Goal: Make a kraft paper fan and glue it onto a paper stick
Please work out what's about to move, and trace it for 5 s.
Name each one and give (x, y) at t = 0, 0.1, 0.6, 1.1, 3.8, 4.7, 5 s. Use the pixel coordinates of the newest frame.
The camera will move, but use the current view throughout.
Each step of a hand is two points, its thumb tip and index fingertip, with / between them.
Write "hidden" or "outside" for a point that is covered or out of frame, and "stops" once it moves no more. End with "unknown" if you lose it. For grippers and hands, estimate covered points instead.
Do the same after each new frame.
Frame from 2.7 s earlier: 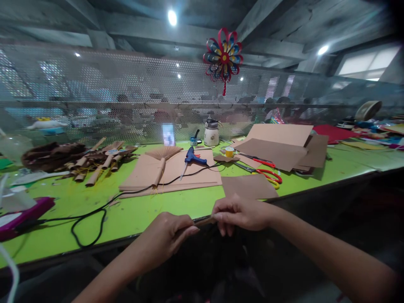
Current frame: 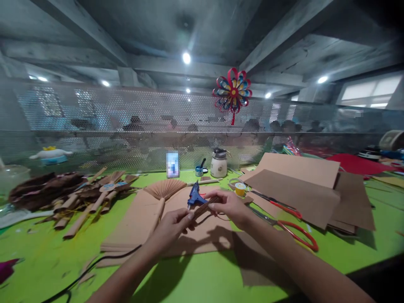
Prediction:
pleated kraft paper strip: (200, 210) (201, 209) (208, 216) (209, 220) (205, 228) stops
small brown kraft paper sheet: (256, 263) (256, 263) (256, 263) (256, 263) (196, 207) (209, 240) (214, 276)
left hand: (197, 213)/(197, 224) (199, 215)/(198, 225) (206, 216)/(205, 227) (204, 222)/(202, 230) (187, 208)/(192, 205) (200, 231)/(203, 236) (199, 292)/(206, 298)
right hand: (209, 208)/(205, 199) (209, 207)/(204, 199) (212, 217)/(205, 205) (217, 201)/(213, 198) (215, 197)/(222, 203) (221, 228)/(218, 235) (233, 284)/(230, 292)

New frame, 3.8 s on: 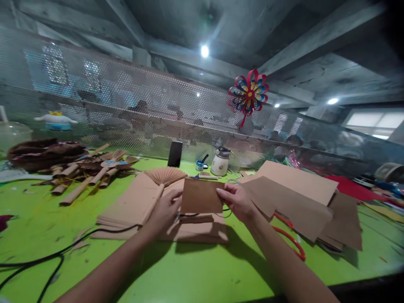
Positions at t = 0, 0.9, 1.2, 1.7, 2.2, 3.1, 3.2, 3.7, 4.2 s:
small brown kraft paper sheet: (202, 196) (208, 230) (207, 263) (206, 268) (209, 265) (209, 264) (208, 263) stops
left hand: (189, 197)/(193, 194) (200, 220)/(201, 225) (191, 276)/(196, 283) (190, 293)/outside (199, 282)/(197, 293) (195, 281)/(203, 280) (195, 281)/(208, 281) (192, 281)/(208, 289) (190, 281)/(206, 286)
right hand: (219, 191)/(224, 198) (220, 221)/(216, 227) (223, 274)/(219, 282) (226, 290)/(218, 298) (225, 282)/(224, 290) (224, 275)/(227, 281) (224, 277)/(227, 280) (223, 276)/(228, 282) (225, 278)/(229, 284)

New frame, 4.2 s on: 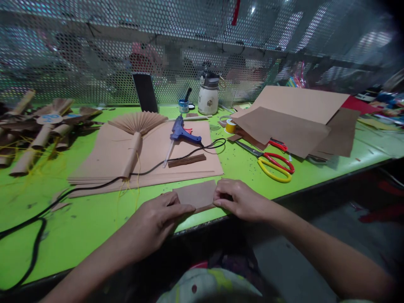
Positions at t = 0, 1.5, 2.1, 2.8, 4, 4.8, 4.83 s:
pleated kraft paper strip: (187, 161) (187, 161) (180, 163) (176, 163) (181, 158) (178, 162) (178, 162)
small brown kraft paper sheet: (196, 196) (197, 196) (194, 202) (194, 202) (194, 202) (194, 206) (194, 205)
left hand: (181, 213)/(198, 212) (182, 223)/(198, 214) (169, 155)/(173, 154) (171, 169)/(179, 169) (172, 166)/(178, 161) (188, 191)/(184, 192) (188, 192)/(183, 193)
right hand: (217, 202)/(220, 205) (214, 164)/(209, 165) (200, 162)/(203, 167) (194, 170)/(185, 164) (198, 157)/(197, 157) (200, 197)/(203, 187) (200, 196)/(202, 188)

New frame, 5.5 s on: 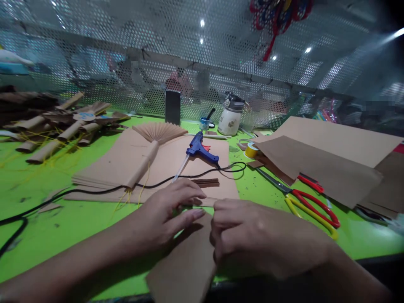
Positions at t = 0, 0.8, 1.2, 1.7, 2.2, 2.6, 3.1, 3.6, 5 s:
small brown kraft paper sheet: (187, 263) (188, 201) (197, 214) (198, 226) (195, 239) (197, 239) (197, 234) (201, 239) (199, 240)
left hand: (198, 212)/(202, 208) (181, 172)/(172, 177) (189, 191)/(191, 175) (193, 195)/(200, 194) (198, 208)/(203, 220) (199, 209)/(199, 223) (197, 201)/(199, 226) (202, 210)/(200, 229) (203, 214)/(192, 232)
right hand: (229, 253)/(220, 266) (201, 203)/(197, 181) (206, 194)/(208, 198) (211, 198)/(202, 194) (206, 209)/(197, 209) (211, 208)/(202, 209) (210, 201)/(206, 201) (207, 208)/(208, 207) (207, 212)/(208, 208)

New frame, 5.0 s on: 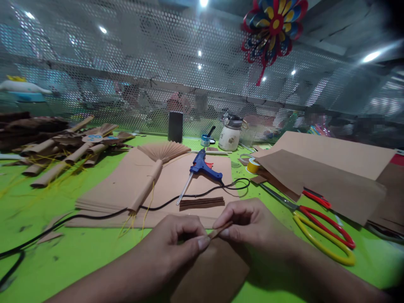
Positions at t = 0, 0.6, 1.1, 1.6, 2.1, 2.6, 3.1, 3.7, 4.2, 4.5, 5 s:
small brown kraft paper sheet: (212, 269) (211, 268) (211, 269) (210, 274) (209, 272) (209, 269) (207, 268) (206, 266) (207, 270) (210, 272) (211, 255)
left hand: (215, 239)/(203, 260) (214, 238)/(209, 250) (216, 239)/(205, 257) (214, 242)/(199, 264) (216, 241)/(211, 254) (214, 236)/(206, 254) (211, 234)/(210, 248) (213, 232)/(195, 255) (213, 236)/(195, 256) (214, 234)/(192, 253) (214, 227)/(201, 250)
right hand: (218, 236)/(218, 232) (219, 233)/(221, 230) (219, 236)/(221, 235) (219, 237)/(219, 242) (216, 236)/(219, 238) (220, 231)/(217, 229) (210, 226)/(215, 234) (214, 221)/(217, 227) (208, 228)/(215, 238) (212, 224)/(219, 237) (218, 205)/(231, 225)

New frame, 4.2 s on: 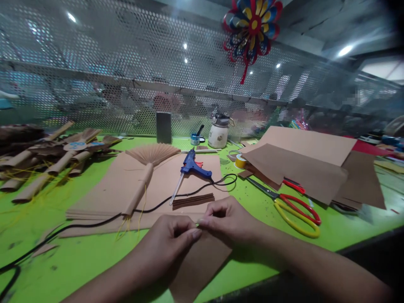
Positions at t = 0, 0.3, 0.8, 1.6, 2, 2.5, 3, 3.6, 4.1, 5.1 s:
small brown kraft paper sheet: (199, 259) (201, 261) (202, 246) (204, 239) (206, 241) (210, 241) (207, 249) (212, 248) (213, 249) (215, 256)
left hand: (203, 230)/(189, 249) (204, 228)/(186, 247) (203, 223)/(194, 244) (199, 219)/(186, 244) (202, 226)/(194, 244) (202, 227)/(196, 246) (206, 231)/(197, 251) (202, 225)/(191, 243) (205, 233)/(198, 242) (207, 233)/(193, 248)
right hand: (198, 224)/(206, 232) (201, 220)/(209, 230) (207, 202)/(219, 219) (204, 212)/(209, 219) (206, 212)/(211, 219) (208, 213)/(216, 219) (205, 226)/(204, 230) (210, 222)/(215, 232) (211, 227)/(212, 235) (208, 233)/(217, 239)

